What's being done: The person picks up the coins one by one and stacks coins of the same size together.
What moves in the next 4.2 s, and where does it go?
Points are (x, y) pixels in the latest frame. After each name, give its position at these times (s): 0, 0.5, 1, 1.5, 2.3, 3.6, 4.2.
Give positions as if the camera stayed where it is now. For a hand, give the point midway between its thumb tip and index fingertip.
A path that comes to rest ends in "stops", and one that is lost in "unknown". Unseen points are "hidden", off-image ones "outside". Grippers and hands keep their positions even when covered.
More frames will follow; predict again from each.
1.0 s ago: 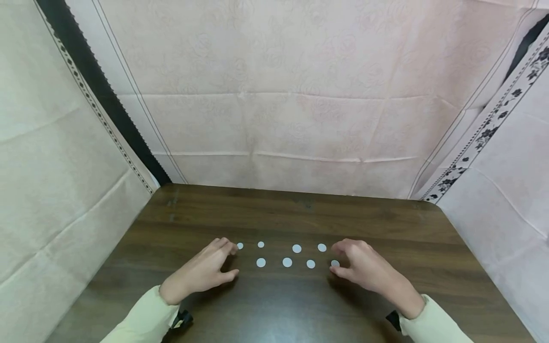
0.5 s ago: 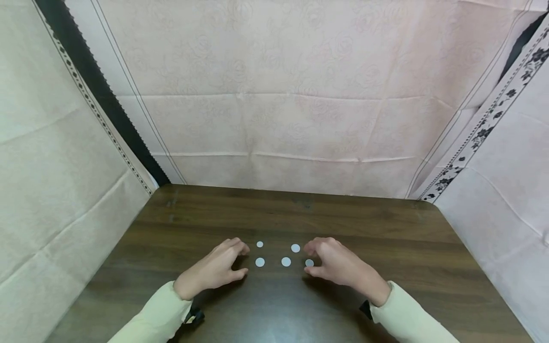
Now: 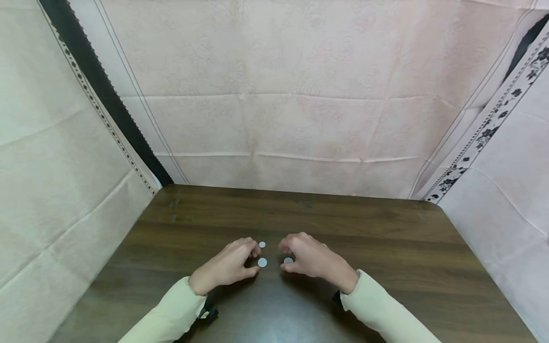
left hand: (257, 262) (259, 262) (260, 263) (260, 264) (260, 269) stops
right hand: (279, 258) (266, 264) (266, 264) (265, 266) (263, 273) (284, 256) (285, 262)

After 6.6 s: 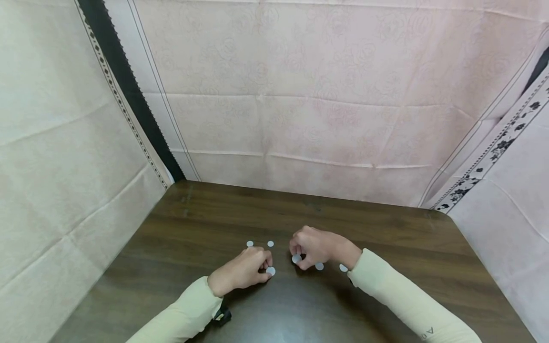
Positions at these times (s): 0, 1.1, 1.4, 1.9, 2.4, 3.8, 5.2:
large silver coin: (297, 258) (288, 263) (285, 265) (281, 268) (278, 270) (272, 270) (270, 269)
right hand: (294, 261) (286, 266) (283, 269) (280, 269) (276, 271) (271, 273) (270, 273)

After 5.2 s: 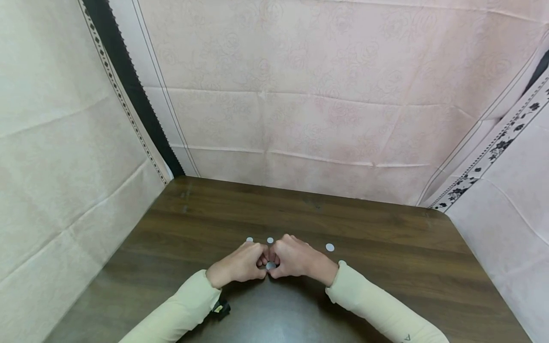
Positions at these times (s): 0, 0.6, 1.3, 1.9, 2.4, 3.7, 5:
right hand: (270, 270) (271, 270) (271, 270) (272, 270) (272, 271) (273, 269) (317, 254)

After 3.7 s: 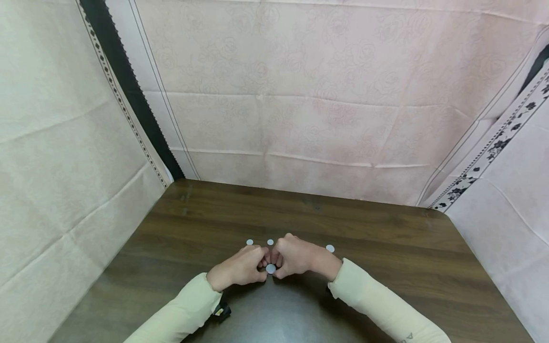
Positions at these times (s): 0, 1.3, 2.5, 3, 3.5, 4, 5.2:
large silver coin: hidden (318, 263) (315, 261) (304, 260) (293, 265) (290, 269) (289, 269)
right hand: (273, 270) (317, 255) (316, 264) (306, 262) (293, 268) (289, 273) (288, 272)

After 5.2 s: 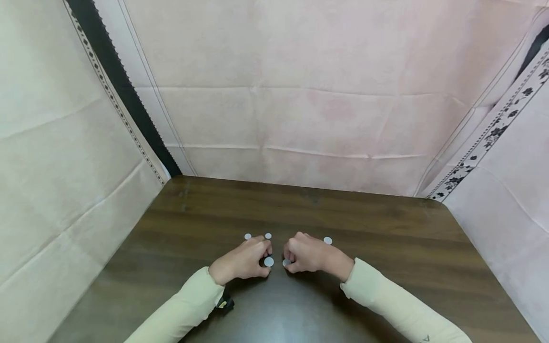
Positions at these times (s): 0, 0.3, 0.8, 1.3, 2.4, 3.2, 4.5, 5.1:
left hand: (267, 263) (272, 262) (279, 263) (282, 263) stops
right hand: (286, 266) (285, 265) (289, 266) (288, 266) (312, 266) (334, 252) (339, 257) (338, 255)

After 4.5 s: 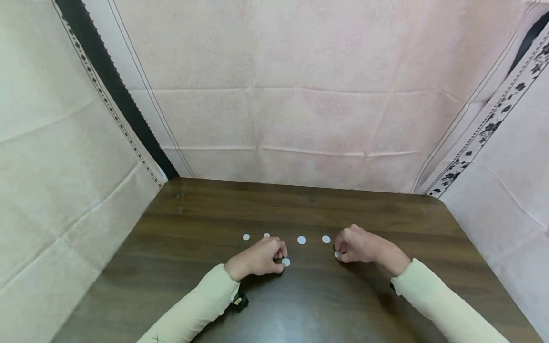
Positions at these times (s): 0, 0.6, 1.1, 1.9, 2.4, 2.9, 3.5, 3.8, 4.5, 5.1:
large silver coin: (338, 254) (338, 255) (337, 254) (329, 254) (321, 254) (312, 257) (305, 259) (302, 260) (294, 260) (289, 261)
right hand: (337, 255) (337, 254) (336, 254) (329, 255) (321, 256) (313, 258) (305, 260) (301, 261) (294, 263) (289, 264)

